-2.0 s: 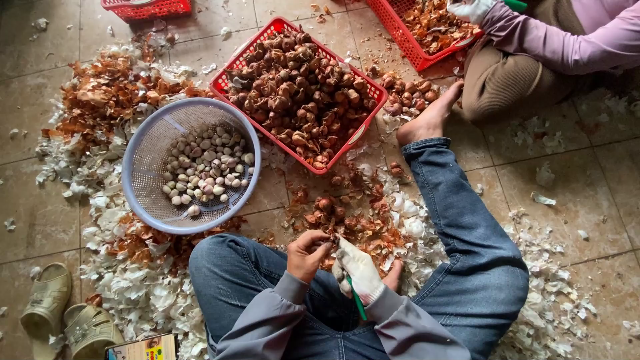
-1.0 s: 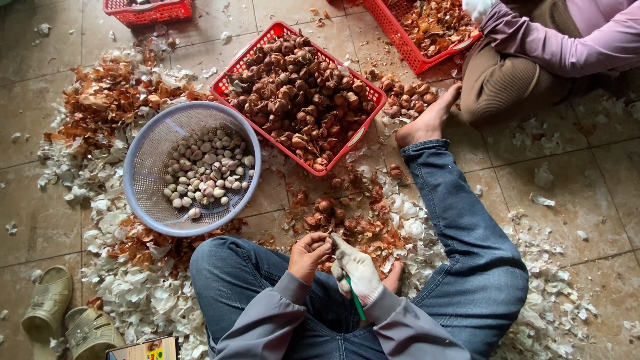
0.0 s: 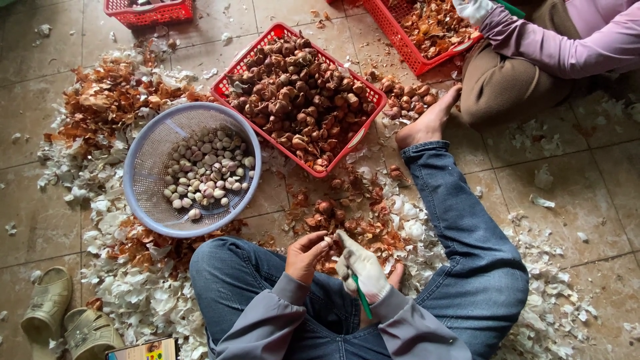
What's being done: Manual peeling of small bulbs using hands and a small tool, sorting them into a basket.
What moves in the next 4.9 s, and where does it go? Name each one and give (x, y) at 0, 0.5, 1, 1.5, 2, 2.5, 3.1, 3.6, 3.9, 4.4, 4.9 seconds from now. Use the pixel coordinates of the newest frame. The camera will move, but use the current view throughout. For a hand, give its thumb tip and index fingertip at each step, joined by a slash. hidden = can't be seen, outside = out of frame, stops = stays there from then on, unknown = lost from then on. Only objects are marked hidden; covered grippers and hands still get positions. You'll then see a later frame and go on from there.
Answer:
green-handled knife: (357, 283) (355, 285) (356, 285) (350, 287) (351, 286) (355, 283) (374, 272) (377, 269) (370, 273) (354, 289) (351, 290)
small shallot: (329, 240) (330, 240) (329, 241) (326, 239) (328, 242) (328, 242) (263, 199) hidden hidden hidden hidden
small shallot: hidden hidden hidden hidden hidden hidden hidden (338, 230) (333, 234) (330, 243) (329, 245)
left hand: (323, 245)/(324, 233) (325, 247)/(325, 236) (326, 246)/(323, 235) (323, 247)/(320, 230) (323, 249)/(321, 237) (322, 250)/(322, 234) (263, 203)/(250, 187) (338, 252)/(341, 245) (342, 241)/(340, 229) (332, 248)/(327, 234) (328, 249)/(324, 241)
right hand: (350, 250)/(338, 232) (349, 251)/(331, 234) (350, 251)/(338, 235) (339, 258)/(330, 235) (342, 259)/(330, 235) (351, 249)/(336, 232) (371, 239)/(360, 229) (369, 243)/(361, 228) (365, 244)/(359, 227) (340, 262)/(340, 233) (337, 261)/(336, 239)

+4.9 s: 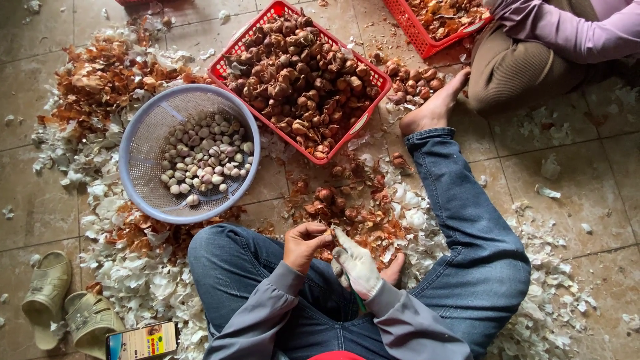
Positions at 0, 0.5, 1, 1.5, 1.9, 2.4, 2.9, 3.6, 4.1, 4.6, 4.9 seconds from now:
green-handled knife: (351, 280) (357, 271) (349, 277) (350, 277) (351, 275) (354, 274) (354, 274) (353, 276) (363, 267) (382, 259) (378, 259)
small shallot: (329, 234) (327, 229) (326, 232) (329, 235) (329, 230) (327, 229) (329, 232) (329, 233) (297, 209) hidden hidden
left hand: (328, 238)/(324, 230) (326, 239)/(323, 218) (325, 238)/(323, 227) (328, 241)/(326, 235) (321, 232)/(325, 224) (320, 232)/(322, 221) (323, 236)/(326, 226) (322, 235)/(322, 228) (296, 215)/(289, 203) (354, 221)/(359, 210) (345, 219)/(347, 205)
right hand: (337, 251)/(336, 229) (351, 242)/(348, 218) (335, 250)/(332, 226) (340, 249)/(332, 229) (347, 240)/(334, 227) (346, 242)/(340, 218) (349, 239)/(337, 223) (346, 244)/(335, 226) (361, 236)/(363, 213) (375, 229)/(372, 211) (378, 228)/(374, 212)

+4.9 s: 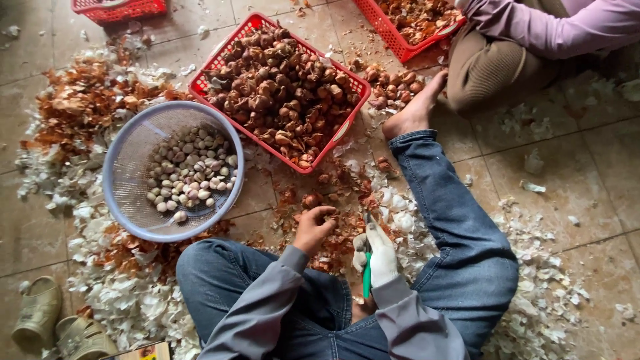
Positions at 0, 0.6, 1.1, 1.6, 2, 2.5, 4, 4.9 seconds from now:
green-handled knife: (368, 263) (344, 281) (339, 282) (338, 282) (350, 278) (344, 279) (339, 285) (339, 285)
small shallot: (329, 217) (319, 236) (314, 237) stops
left hand: (334, 225)/(335, 211) (316, 242)/(314, 235) (304, 231)/(313, 228) (308, 246)/(307, 229) (305, 244)/(309, 235) (308, 243)/(307, 232) (310, 245)/(308, 231) (312, 248)/(310, 233)
right hand: (366, 232)/(361, 216) (332, 254)/(329, 228) (323, 270)/(324, 232) (324, 259)/(316, 242) (340, 247)/(330, 229) (336, 246)/(322, 232) (327, 261)/(322, 232) (323, 261)/(319, 234)

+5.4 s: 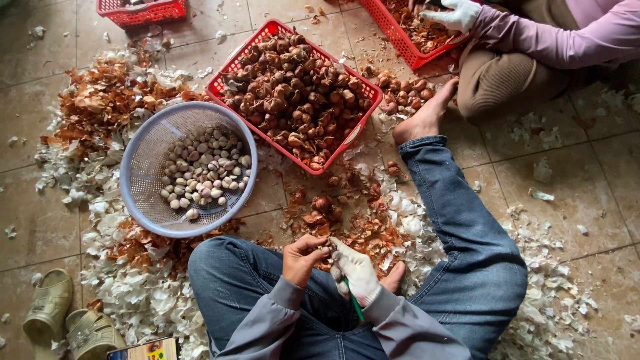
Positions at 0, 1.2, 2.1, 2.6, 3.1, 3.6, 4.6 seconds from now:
right hand: (405, 147)/(400, 142) (456, 85)/(433, 100) (457, 84)/(436, 101) (455, 84)/(436, 102) (458, 84)/(432, 98) (454, 83)/(435, 100) (457, 84)/(437, 102)

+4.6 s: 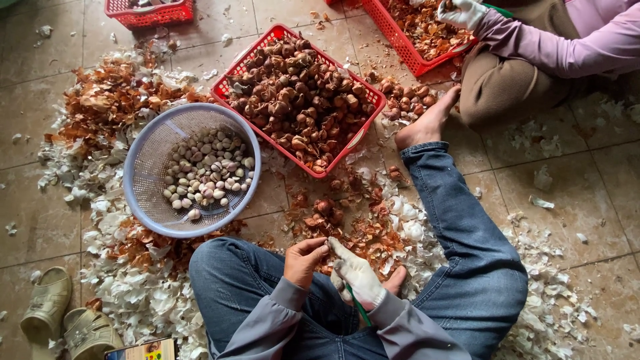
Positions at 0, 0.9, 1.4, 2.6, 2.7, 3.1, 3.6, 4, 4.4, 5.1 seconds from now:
green-handled knife: (348, 287) (353, 283) (352, 284) (362, 278) (361, 277) (352, 286) (348, 288) (349, 284) (360, 276) (356, 279)
small shallot: (328, 245) (329, 243) (327, 242) (281, 219) (299, 224) (324, 236) (328, 240) (333, 245) (330, 248) (325, 245)
left hand: (327, 248)/(324, 239) (328, 247)/(325, 237) (324, 244)/(324, 233) (268, 220)/(271, 202) (291, 225)/(290, 209) (321, 240)/(318, 227) (321, 239)/(322, 234) (331, 248)/(329, 241) (332, 254)/(329, 236) (324, 248)/(324, 233)

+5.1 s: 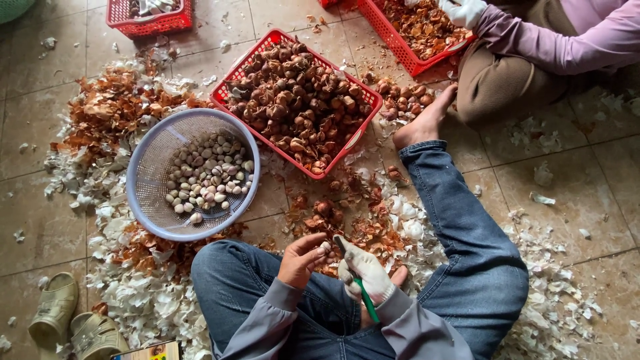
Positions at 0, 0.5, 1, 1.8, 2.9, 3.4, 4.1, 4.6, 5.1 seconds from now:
left hand: (324, 250)/(324, 235) (324, 248)/(321, 234) (322, 248)/(319, 235) (307, 202)/(309, 195) (334, 246)/(331, 237) (338, 248)/(335, 239) (334, 247)/(330, 237) (340, 251)/(337, 242) (332, 249)/(329, 240)

